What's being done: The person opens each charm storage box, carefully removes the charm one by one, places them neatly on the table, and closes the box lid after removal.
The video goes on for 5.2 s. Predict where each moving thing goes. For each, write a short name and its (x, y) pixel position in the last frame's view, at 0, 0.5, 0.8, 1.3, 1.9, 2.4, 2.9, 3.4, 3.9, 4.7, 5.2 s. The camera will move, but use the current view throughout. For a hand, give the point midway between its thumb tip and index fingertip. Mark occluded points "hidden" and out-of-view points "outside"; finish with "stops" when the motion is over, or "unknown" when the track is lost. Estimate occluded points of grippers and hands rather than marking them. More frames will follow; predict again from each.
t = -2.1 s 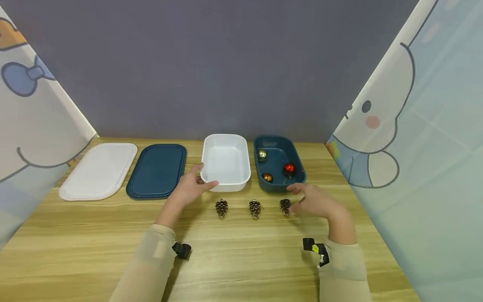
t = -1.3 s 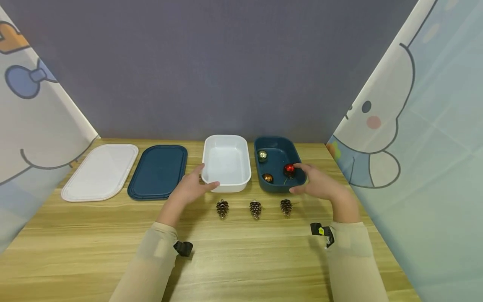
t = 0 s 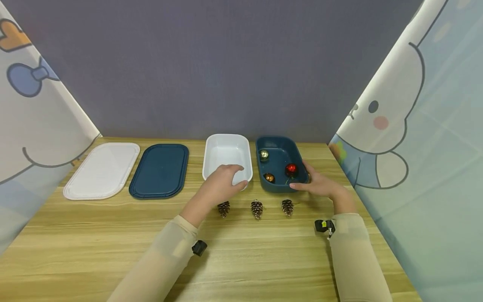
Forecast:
copper ball ornament: (269, 178) (269, 178) (269, 178) (269, 178) hidden hidden (278, 168) (271, 161) (262, 153) (255, 162) hidden
left hand: (245, 177) (258, 173) (266, 172) (273, 175) (275, 178) (278, 179) (284, 171) (277, 162) (266, 152) (258, 164) unknown

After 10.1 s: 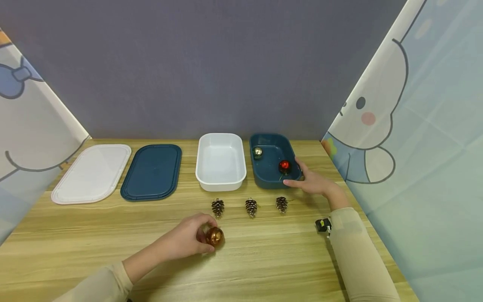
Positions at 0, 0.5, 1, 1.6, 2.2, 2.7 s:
left hand: (213, 246) (216, 246) (215, 244) (226, 193) (244, 179) unknown

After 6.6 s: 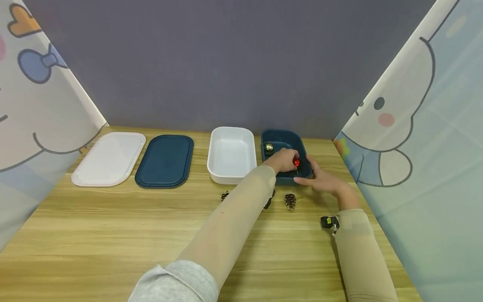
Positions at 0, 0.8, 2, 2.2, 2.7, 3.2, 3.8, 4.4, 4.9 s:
red ball ornament: (296, 163) (297, 159) (310, 149) (311, 147) (313, 149) (316, 156) (316, 159) (312, 161) (305, 164)
left hand: (300, 164) (301, 160) (316, 148) (319, 147) (322, 149) (325, 155) (324, 158) (319, 161) (311, 164)

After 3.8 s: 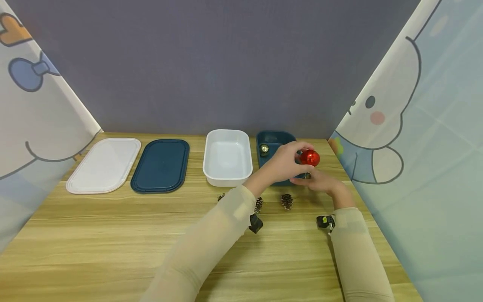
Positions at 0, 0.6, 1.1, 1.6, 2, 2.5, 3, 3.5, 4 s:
red ball ornament: (310, 159) (307, 161) (299, 164) (295, 167) (285, 171) (276, 179) (268, 190) (264, 200) (261, 209)
left hand: (318, 157) (313, 160) (305, 164) (298, 167) (288, 172) (278, 182) (270, 193) (265, 203) (263, 214)

